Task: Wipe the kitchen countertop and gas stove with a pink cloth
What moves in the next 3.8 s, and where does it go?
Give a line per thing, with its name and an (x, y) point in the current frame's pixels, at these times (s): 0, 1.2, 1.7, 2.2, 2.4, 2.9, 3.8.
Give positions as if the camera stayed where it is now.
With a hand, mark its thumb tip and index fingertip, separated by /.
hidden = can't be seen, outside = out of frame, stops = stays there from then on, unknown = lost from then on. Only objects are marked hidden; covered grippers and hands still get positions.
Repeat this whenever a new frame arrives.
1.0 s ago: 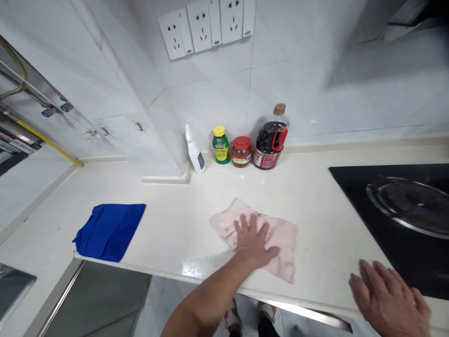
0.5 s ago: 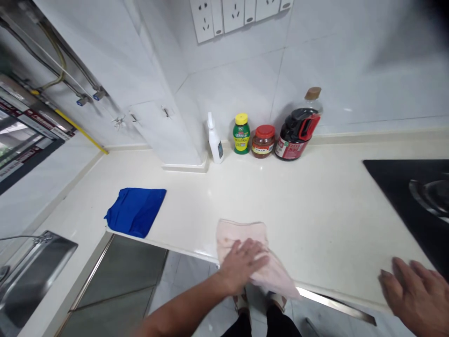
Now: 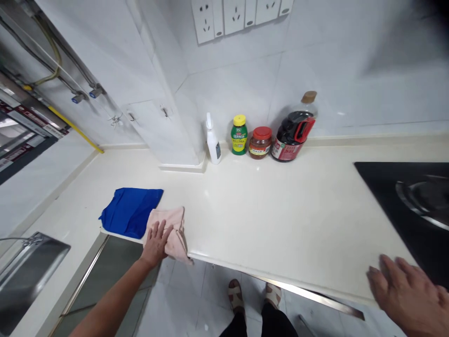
pink cloth: (168, 233) (399, 272) (435, 282) outside outside outside (374, 225)
left hand: (163, 250)/(171, 227) (413, 302)/(426, 275) (368, 255)/(364, 240) (355, 253)/(358, 236) (357, 254)/(359, 237) (360, 255)/(361, 238) (355, 252)/(357, 232)
right hand: (373, 274)/(386, 254) outside/(422, 317) outside outside outside outside (351, 220)/(346, 202)

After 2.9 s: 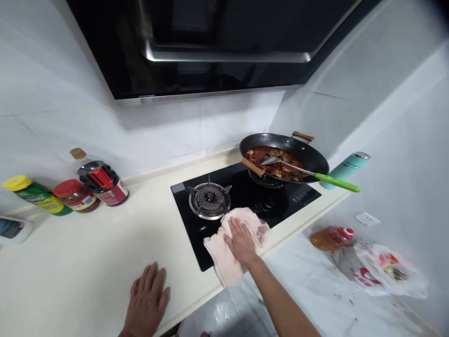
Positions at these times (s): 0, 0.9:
pink cloth: (235, 243) (174, 251)
right hand: (226, 237)/(229, 223) (157, 258)/(160, 238)

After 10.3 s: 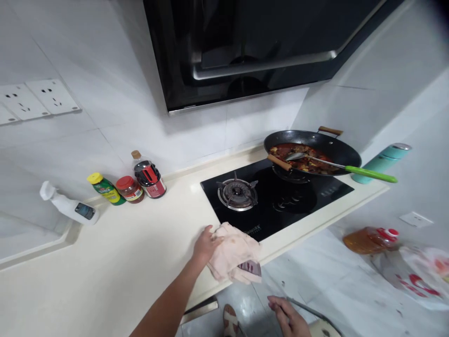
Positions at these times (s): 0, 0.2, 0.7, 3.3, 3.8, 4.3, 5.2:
pink cloth: (234, 252) (229, 252) (209, 229) hidden (233, 172) (215, 178) (216, 217)
left hand: (220, 239)/(214, 229) (184, 251)/(182, 243) (172, 267)/(172, 253) unknown
right hand: (272, 302)/(264, 298) (244, 277)/(236, 264) (194, 237)/(192, 229) unknown

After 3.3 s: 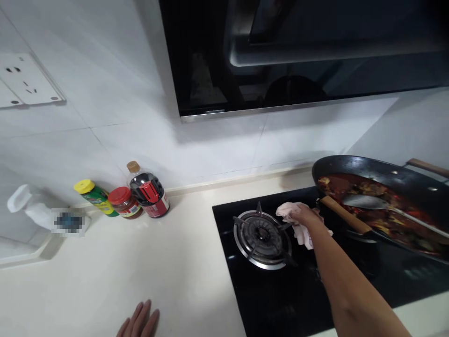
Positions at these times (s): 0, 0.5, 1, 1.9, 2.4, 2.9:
pink cloth: hidden (257, 199) (233, 203) (227, 269) outside (296, 307)

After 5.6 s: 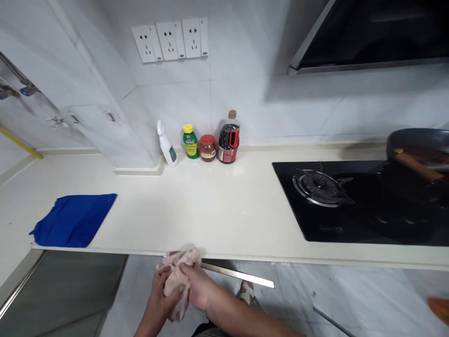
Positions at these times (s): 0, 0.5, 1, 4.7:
pink cloth: (180, 275) (183, 249) (202, 247) (251, 210)
left hand: (178, 285)/(174, 276) (198, 276)/(197, 265) (220, 273)/(220, 241) (255, 223)/(256, 207)
right hand: (184, 257)/(178, 262) (219, 239)/(215, 236) (247, 238)/(251, 226) (262, 227)/(258, 223)

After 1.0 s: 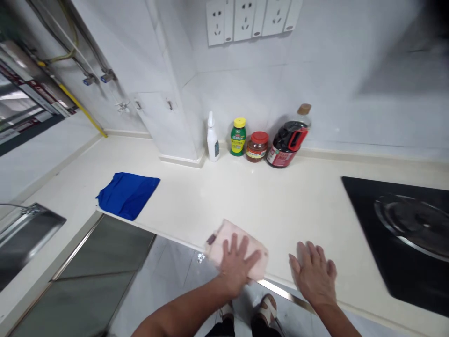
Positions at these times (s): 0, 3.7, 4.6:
pink cloth: (236, 251) (305, 227) (306, 213)
left hand: (255, 285)/(260, 252) (309, 244)/(313, 225) (238, 209)/(236, 200)
right hand: (294, 258)/(299, 245) (318, 251)/(312, 245) (302, 224)/(304, 214)

